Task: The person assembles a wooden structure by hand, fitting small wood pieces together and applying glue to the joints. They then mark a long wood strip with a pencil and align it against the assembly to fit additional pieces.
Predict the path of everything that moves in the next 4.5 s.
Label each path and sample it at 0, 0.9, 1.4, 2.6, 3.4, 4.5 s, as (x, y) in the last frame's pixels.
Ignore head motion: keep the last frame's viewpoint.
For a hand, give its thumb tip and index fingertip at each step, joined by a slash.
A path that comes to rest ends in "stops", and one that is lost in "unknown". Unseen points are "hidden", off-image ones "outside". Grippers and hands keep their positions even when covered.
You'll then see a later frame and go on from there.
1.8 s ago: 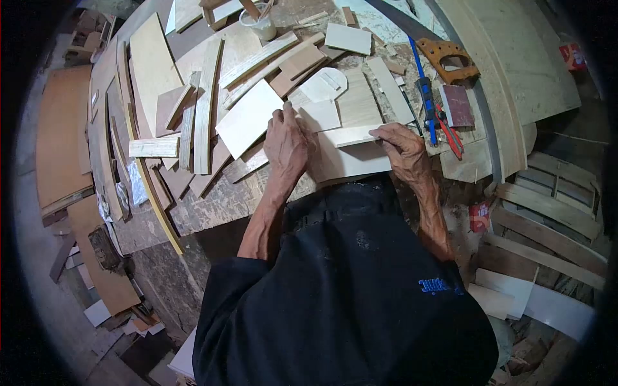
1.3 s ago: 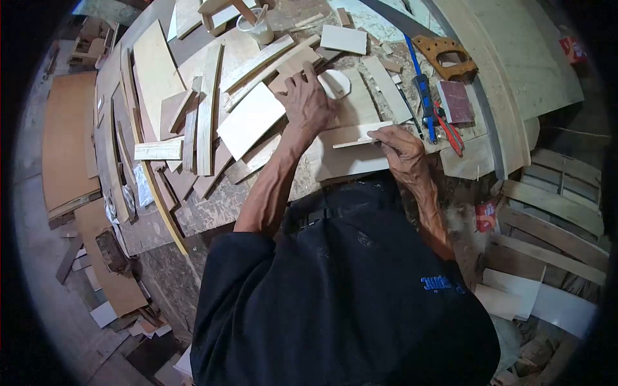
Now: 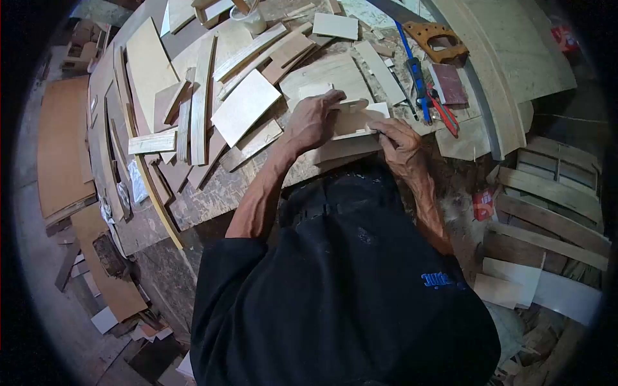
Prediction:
small rectangular plywood piece: (313, 93) (313, 93) (313, 93) (314, 81) (410, 93) (413, 100)
left hand: (335, 112)/(342, 97) (339, 118)/(343, 91) (336, 127)/(342, 96) (334, 131)/(346, 95) (336, 132)/(347, 96) (335, 126)/(348, 92)
right hand: (384, 136)/(374, 125) (383, 137)/(374, 124) (334, 76)/(331, 64) (322, 86)/(321, 63) (404, 101)/(413, 94) (419, 111)/(416, 100)

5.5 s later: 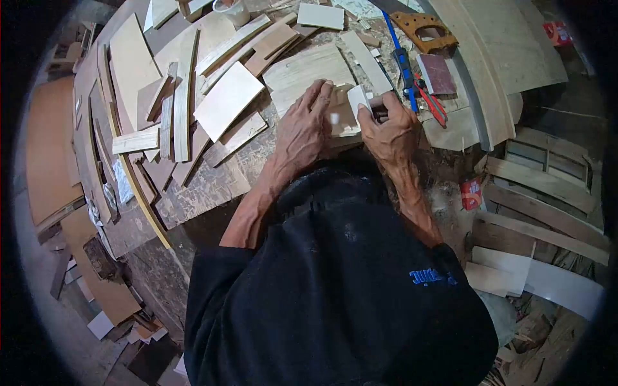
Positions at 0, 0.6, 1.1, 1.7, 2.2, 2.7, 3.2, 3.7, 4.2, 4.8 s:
small rectangular plywood piece: (359, 102) (356, 105) (357, 105) (366, 115) (365, 115) (365, 118) (365, 117) (366, 115) (372, 110) (356, 103)
left hand: (324, 122)/(328, 85) (324, 121)/(328, 83) (320, 118)/(323, 85) (319, 116)/(324, 87) (313, 110)/(330, 88) (334, 120)/(332, 93) (339, 139)/(330, 87) stops
right hand: (365, 107)/(376, 106) (363, 110)/(373, 110) (365, 105)/(372, 103) (367, 127)/(365, 114) (373, 129)/(368, 124) (372, 132)/(368, 127) (373, 130)/(369, 126) (371, 130)/(369, 127) (384, 115)/(376, 107) (364, 103)/(355, 84)

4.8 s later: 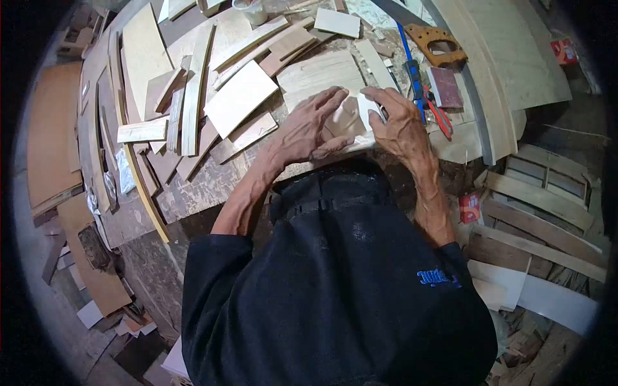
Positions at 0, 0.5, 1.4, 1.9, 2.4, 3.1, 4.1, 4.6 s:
arched plywood panel with cleat: (346, 111) (345, 108) (327, 84) (326, 86) (329, 87) (336, 89) stops
small rectangular plywood piece: (369, 110) (379, 93) (350, 66) (333, 71) (334, 69) (347, 60) (350, 57) (353, 58)
left hand: (348, 142)/(344, 92) (334, 123)/(320, 68) (327, 89)/(333, 76) (325, 79)/(328, 78) (327, 77)/(332, 81) (334, 75)/(336, 74) (332, 69)/(341, 71) (335, 68)/(342, 69)
right hand: (377, 111)/(369, 92) (388, 92)/(387, 76) (365, 75)/(358, 62) (344, 73)/(340, 65) (343, 70)/(342, 62) (366, 65)/(346, 41) (354, 66)/(350, 52) (358, 68)/(357, 55)

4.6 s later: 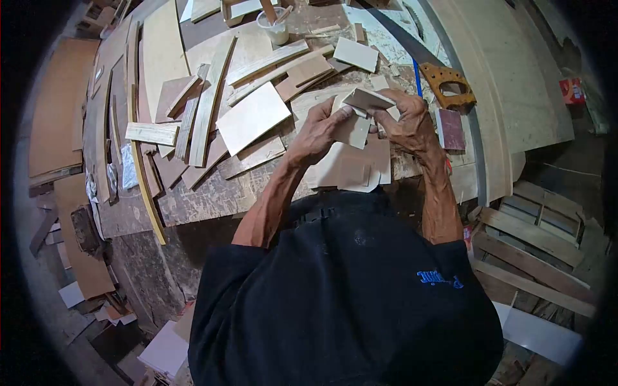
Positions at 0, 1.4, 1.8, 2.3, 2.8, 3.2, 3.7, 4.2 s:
arched plywood panel with cleat: (351, 126) (348, 121) (349, 122) (349, 121) (342, 119) stops
small rectangular plywood piece: (368, 99) (359, 92) (364, 96) (365, 94) (359, 96) (356, 97) stops
left hand: (350, 107)/(355, 106) (346, 105)/(355, 95) (345, 106)/(350, 95) (346, 101)/(356, 90) (320, 88)/(356, 94) (316, 94)/(353, 97) stops
right hand: (372, 110)/(373, 97) (380, 109)/(375, 90) (377, 110)/(378, 98) (376, 106)/(378, 93) (378, 108)/(373, 91) (377, 107)/(369, 90) (376, 108)/(368, 91) (358, 112)/(355, 87)

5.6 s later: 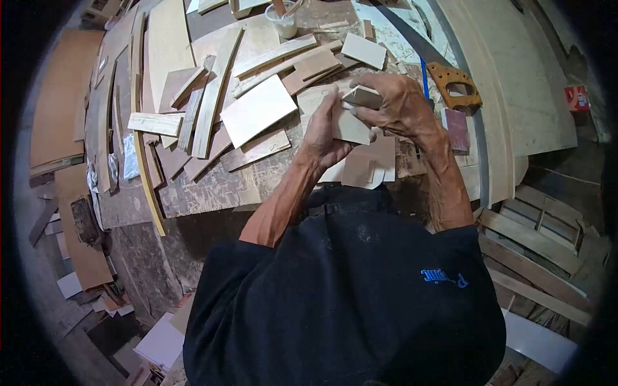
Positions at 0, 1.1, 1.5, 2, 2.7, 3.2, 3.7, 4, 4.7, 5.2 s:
arched plywood panel with cleat: (350, 123) (299, 104) (292, 98) (289, 90) (262, 54) (262, 36) (264, 30) (264, 33) (260, 36) (251, 48)
small rectangular plywood piece: (362, 97) (295, 81) (282, 76) (289, 69) (253, 34) (252, 16) (258, 8) (258, 11) (250, 21) (234, 31)
wooden glue applicator stick: (294, 10) (294, 10) (294, 10) (294, 10) (291, 10) (286, 8) outside outside (263, 11) (307, 4)
left hand: (334, 87)/(365, 95) (272, 84)/(310, 72) (266, 79)/(299, 67) (253, 74)/(295, 63) (226, 43)/(263, 25) (229, 27)/(258, 11) (230, 19)/(264, 4) (228, 22)/(265, 7) (226, 28)/(260, 13) (222, 46)/(246, 27)
right hand: (358, 106)/(357, 84) (362, 61)/(363, 60) (349, 68)/(347, 65) (336, 55)/(340, 58) (297, 6)/outside outside/(300, 0) outside outside (279, 20)/(282, 13) (315, 1)/(316, 4)

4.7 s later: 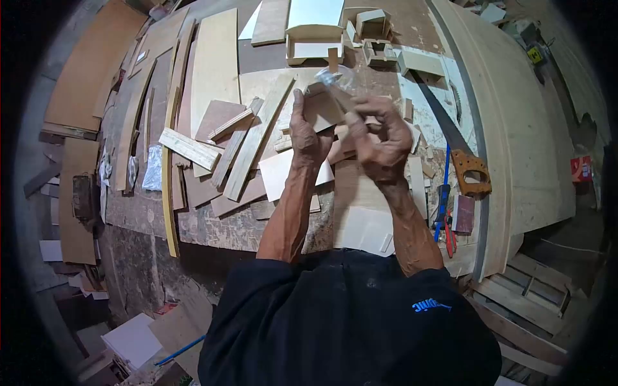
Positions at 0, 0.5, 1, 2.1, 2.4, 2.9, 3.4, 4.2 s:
arched plywood panel with cleat: (323, 109) (307, 113) (297, 120) (344, 165) (359, 173) (367, 185) (371, 191) (369, 189)
small rectangular plywood piece: (316, 90) (294, 90) (282, 98) (349, 142) (364, 151) (379, 164) (388, 177) (379, 175)
wooden glue applicator stick: (338, 95) (367, 84) (348, 76) (389, 127) (406, 161) (420, 174) (410, 160) (413, 164)
left hand: (293, 91)/(326, 83) (280, 102)/(306, 89) (269, 111)/(294, 96) (327, 142)/(355, 141) (342, 147)/(372, 150) (359, 156)/(370, 167) (379, 163)/(360, 183) (363, 183)/(370, 147)
right hand: (354, 115)/(357, 107) (378, 87)/(376, 87) (363, 77)/(362, 77) (401, 131)/(398, 129) (418, 162)/(416, 159) (407, 193)/(420, 169) (395, 181)/(408, 155) (399, 189)/(412, 161)

